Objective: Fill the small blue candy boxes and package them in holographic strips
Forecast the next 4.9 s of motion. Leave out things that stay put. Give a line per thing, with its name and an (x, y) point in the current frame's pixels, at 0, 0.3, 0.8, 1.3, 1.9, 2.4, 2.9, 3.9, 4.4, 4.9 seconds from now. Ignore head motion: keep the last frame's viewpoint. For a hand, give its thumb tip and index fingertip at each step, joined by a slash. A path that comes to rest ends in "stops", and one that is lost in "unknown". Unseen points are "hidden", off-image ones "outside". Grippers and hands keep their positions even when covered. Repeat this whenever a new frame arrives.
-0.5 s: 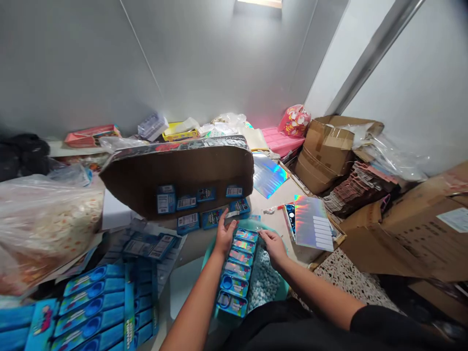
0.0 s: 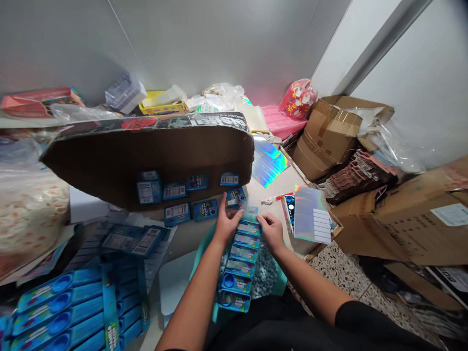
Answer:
small clear plastic strip: (249, 212) (248, 211) (248, 212) (248, 211) (247, 209) (244, 212) (241, 216) (241, 296) (248, 311) (235, 307)
left hand: (242, 209)/(224, 193) (204, 220)/(191, 213) (239, 210)/(239, 203) (235, 211)/(233, 204) (236, 208)/(234, 211) (230, 207)/(228, 210) (219, 215)/(217, 218) (232, 294)/(238, 294) (240, 319)/(240, 308) (220, 313)/(222, 301)
right hand: (258, 216)/(256, 221) (257, 215)/(258, 216) (257, 218)/(258, 219) (258, 218)/(258, 219) (258, 217)/(258, 219) (259, 217)/(259, 219) (259, 217)/(258, 220) (251, 308)/(247, 291) (259, 316)/(251, 298) (250, 318)/(252, 308)

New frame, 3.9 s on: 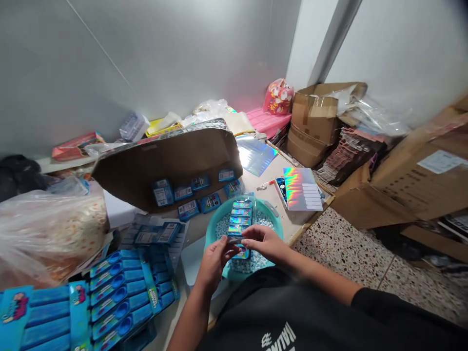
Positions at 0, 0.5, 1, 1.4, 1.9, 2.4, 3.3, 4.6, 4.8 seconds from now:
small clear plastic strip: (235, 240) (239, 245) (230, 244) (224, 242) (222, 241) (218, 252) (227, 244) (232, 240) (232, 238)
left hand: (227, 236)/(235, 243) (231, 244)/(236, 247) (218, 245)/(223, 246) (224, 252)/(227, 245) (218, 254)/(223, 247) (228, 262)/(230, 262) (229, 254)/(232, 243) (228, 236)/(230, 240) (227, 235)/(230, 239)
right hand: (241, 242)/(241, 238) (247, 246)/(242, 239) (240, 246)/(243, 244) (231, 255)/(231, 235) (233, 240)/(232, 236) (223, 265)/(215, 256) (227, 245)/(232, 244) (240, 240)/(243, 243) (240, 240)/(242, 242)

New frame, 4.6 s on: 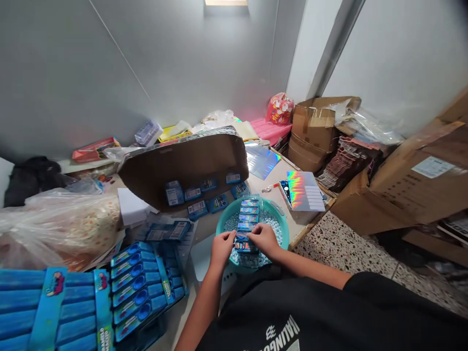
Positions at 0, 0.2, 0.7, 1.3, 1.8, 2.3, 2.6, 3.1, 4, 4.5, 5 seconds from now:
row of blue candy boxes: (247, 226) (247, 225) (247, 225) (248, 226) (248, 225) (274, 230) (279, 221) (279, 219) (285, 212) stops
left hand: (239, 229)/(239, 235) (238, 229)/(239, 234) (236, 230)/(235, 230) (235, 232)/(235, 226) (250, 254)/(245, 223) (267, 257)/(266, 230) (271, 247)/(268, 224) (276, 242)/(269, 220) (281, 236)/(277, 225) (280, 235)/(277, 226) (288, 238)/(283, 217)
right hand: (249, 234)/(252, 237) (249, 234)/(251, 236) (249, 235)/(252, 231) (265, 240)/(262, 220) (258, 257)/(257, 222) (283, 262)/(286, 233) (288, 254)/(291, 225) (292, 246)/(291, 219) (289, 240)/(294, 215) (294, 238)/(293, 220) (290, 238)/(292, 216)

